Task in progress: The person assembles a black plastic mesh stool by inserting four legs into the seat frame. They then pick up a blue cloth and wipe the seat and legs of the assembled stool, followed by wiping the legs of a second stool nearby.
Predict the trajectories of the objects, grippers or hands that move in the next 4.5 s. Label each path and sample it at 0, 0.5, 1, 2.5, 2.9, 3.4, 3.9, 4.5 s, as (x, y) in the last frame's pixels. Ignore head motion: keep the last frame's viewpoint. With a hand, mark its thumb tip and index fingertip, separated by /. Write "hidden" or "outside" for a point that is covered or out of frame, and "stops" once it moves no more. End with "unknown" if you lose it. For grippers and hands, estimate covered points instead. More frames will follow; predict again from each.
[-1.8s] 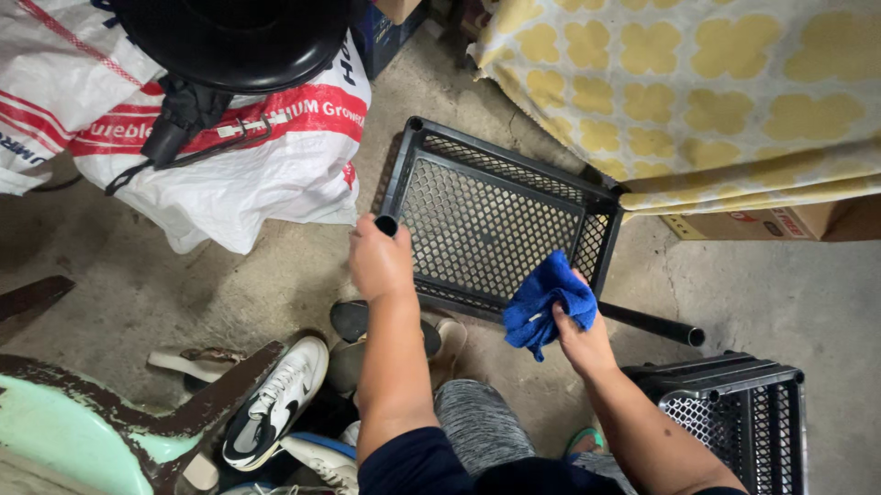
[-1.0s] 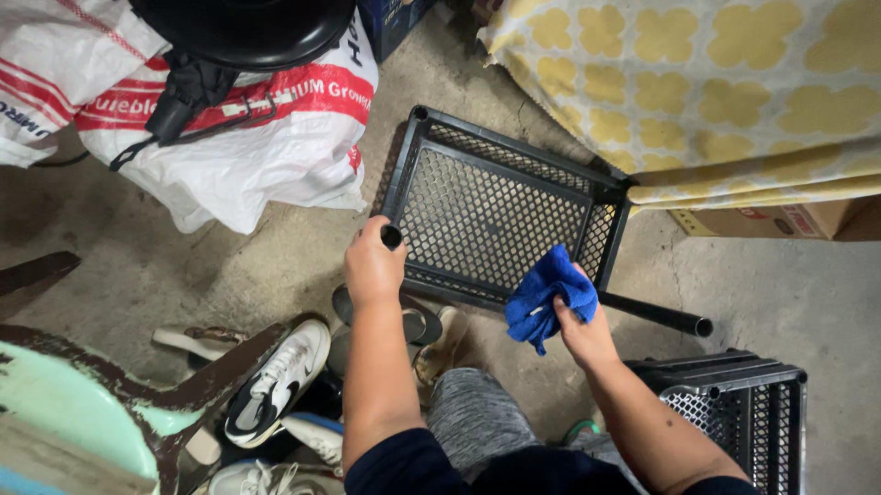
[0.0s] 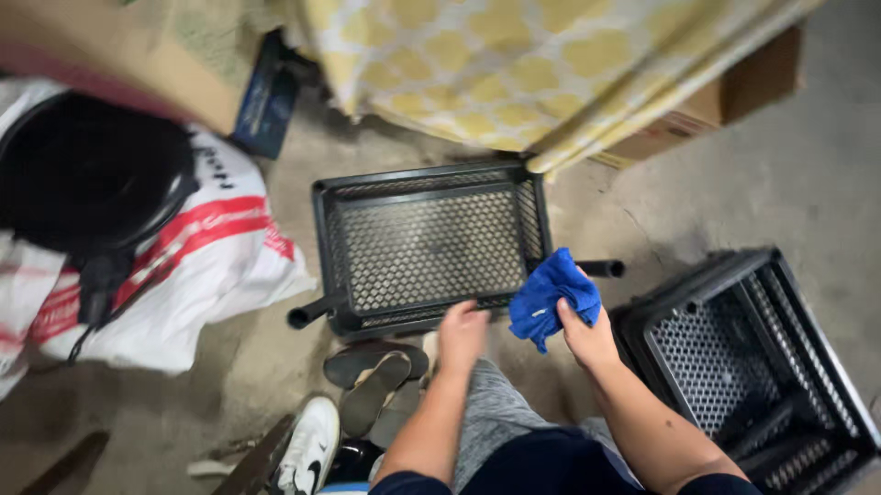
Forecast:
blue cloth: (552, 297) (676, 351) (792, 453) outside outside outside outside (755, 352)
black plastic tube leg: hidden (790, 446) (790, 446) (749, 436) (781, 439) (817, 415) (745, 428) (650, 366)
left hand: (480, 316)/(472, 306) (661, 322)/(671, 320) (750, 414)/(741, 405) (724, 484)/(728, 477) (750, 474)/(745, 445) (767, 446)/(760, 424) (683, 428)/(689, 437) (601, 414)/(600, 380)
right hand: (561, 300)/(572, 271) (667, 362)/(705, 329) (785, 451)/(819, 442) outside outside outside outside (770, 339)/(782, 331)

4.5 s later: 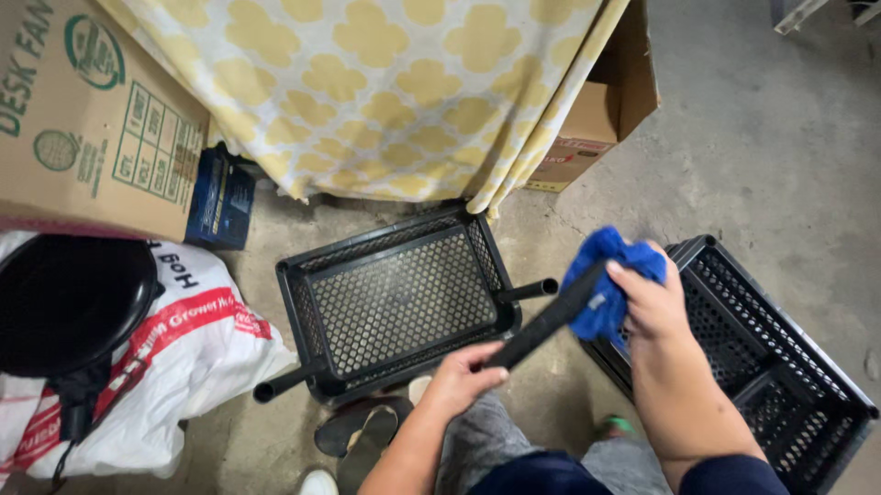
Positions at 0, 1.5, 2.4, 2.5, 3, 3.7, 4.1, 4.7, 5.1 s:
blue cloth: (608, 281) (650, 266) (597, 289) (584, 304) (602, 387) (601, 394) (597, 384) (660, 320) (630, 292)
black plastic tube leg: (545, 322) (596, 299) (597, 268) (597, 255) (582, 365) (551, 375) (531, 363) (603, 419) (606, 448)
left hand: (507, 373)/(507, 345) (559, 352)/(581, 363) (582, 377)/(565, 348) (581, 381)/(576, 358) (570, 339)/(553, 291) (536, 331)/(477, 269) (514, 308)/(464, 289) (568, 438)/(526, 389) outside/(524, 444)
right hand: (614, 265)/(624, 258) (671, 254)/(614, 228) (592, 285)/(578, 257) (574, 309)/(563, 276) (622, 421)/(549, 344) (603, 437)/(558, 359) (594, 410)/(574, 346) (661, 323)/(620, 282) (628, 277)/(623, 259)

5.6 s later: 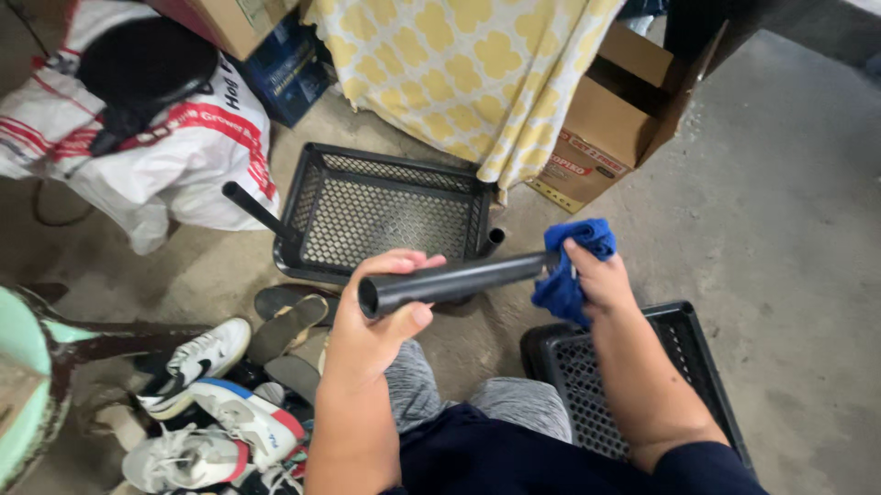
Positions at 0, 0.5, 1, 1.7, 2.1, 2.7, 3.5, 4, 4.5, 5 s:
blue cloth: (573, 265) (529, 232) (463, 190) (420, 163) (419, 185) (422, 195) (433, 204) (444, 202) (532, 247) (631, 410)
black plastic tube leg: (461, 279) (404, 236) (336, 155) (292, 142) (291, 145) (290, 138) (297, 135) (289, 147) stops
left hand: (428, 317)/(410, 270) (343, 239)/(328, 221) (310, 168)/(289, 144) (306, 133)/(284, 135) (304, 136)/(284, 140) (310, 132)/(285, 134) (313, 133)/(291, 131) (310, 151)/(285, 154) (511, 211)/(510, 207) (627, 371)/(628, 363)
right hand: (566, 242)/(564, 238) (524, 224)/(529, 207) (465, 169)/(466, 165) (415, 153)/(420, 147) (415, 177)/(421, 170) (420, 185)/(423, 180) (430, 194)/(434, 191) (447, 194)/(447, 190) (537, 239)/(541, 231) (632, 399)/(654, 392)

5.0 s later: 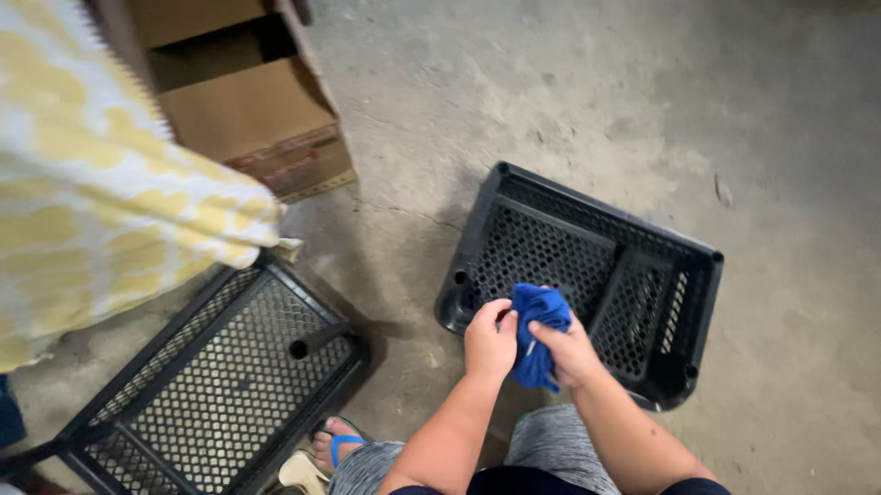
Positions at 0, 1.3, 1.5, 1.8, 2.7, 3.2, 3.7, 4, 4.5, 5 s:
blue cloth: (538, 330) (572, 304) (578, 305) (580, 318) (504, 395) (487, 474) (550, 388) (521, 364) (505, 468) (516, 353)
black plastic tube leg: (610, 292) (598, 264) (600, 265) (577, 258) (455, 409) (441, 469) (471, 440) (456, 465) (478, 418) (482, 437)
left hand: (510, 313)/(505, 302) (558, 304)/(549, 302) (548, 307)/(540, 305) (549, 303)/(534, 296) (454, 462)/(431, 418) outside outside outside outside outside
right hand: (532, 324)/(539, 294) (567, 304)/(595, 280) (571, 305)/(601, 281) (569, 326)/(590, 287) (520, 421)/(483, 371) (471, 471)/(460, 445) (537, 380)/(519, 352) (521, 346)/(519, 315) (533, 459)/(450, 401) (524, 325)/(494, 303)

